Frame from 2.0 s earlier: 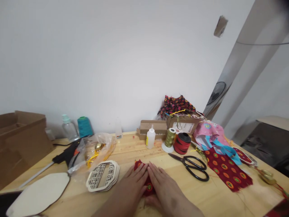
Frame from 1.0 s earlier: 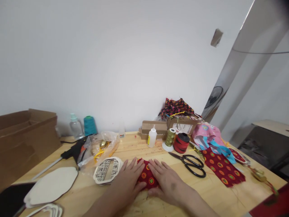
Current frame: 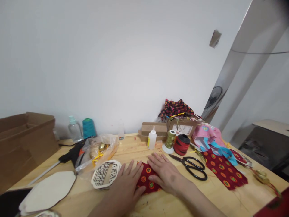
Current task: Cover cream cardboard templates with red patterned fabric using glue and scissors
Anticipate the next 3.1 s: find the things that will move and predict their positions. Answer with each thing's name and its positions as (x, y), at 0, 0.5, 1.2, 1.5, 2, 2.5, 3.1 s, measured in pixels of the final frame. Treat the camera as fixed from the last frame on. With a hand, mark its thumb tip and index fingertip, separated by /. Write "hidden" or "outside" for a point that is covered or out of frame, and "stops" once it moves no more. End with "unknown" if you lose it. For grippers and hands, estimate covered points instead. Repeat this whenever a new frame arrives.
right hand: (149, 179)/(146, 163) (154, 175)/(151, 157) (152, 180)/(147, 165) (152, 180)/(147, 165) (152, 180)/(147, 165) (152, 180)/(147, 165) (146, 191)/(144, 167)

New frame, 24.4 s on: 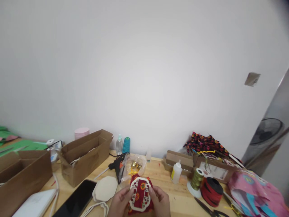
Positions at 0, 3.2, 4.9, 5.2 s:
red patterned fabric piece: (140, 193) (125, 184) (89, 189) (105, 180)
solid cream cardboard template: hidden (121, 186) (90, 187) (104, 178)
thin cream outline frame: (95, 213) hidden hidden (134, 189)
left hand: (134, 188)/(140, 186) (114, 185)/(105, 174) (90, 193)/(86, 179) (105, 181)/(102, 171)
right hand: (150, 187)/(145, 188) (126, 193)/(122, 187) unknown

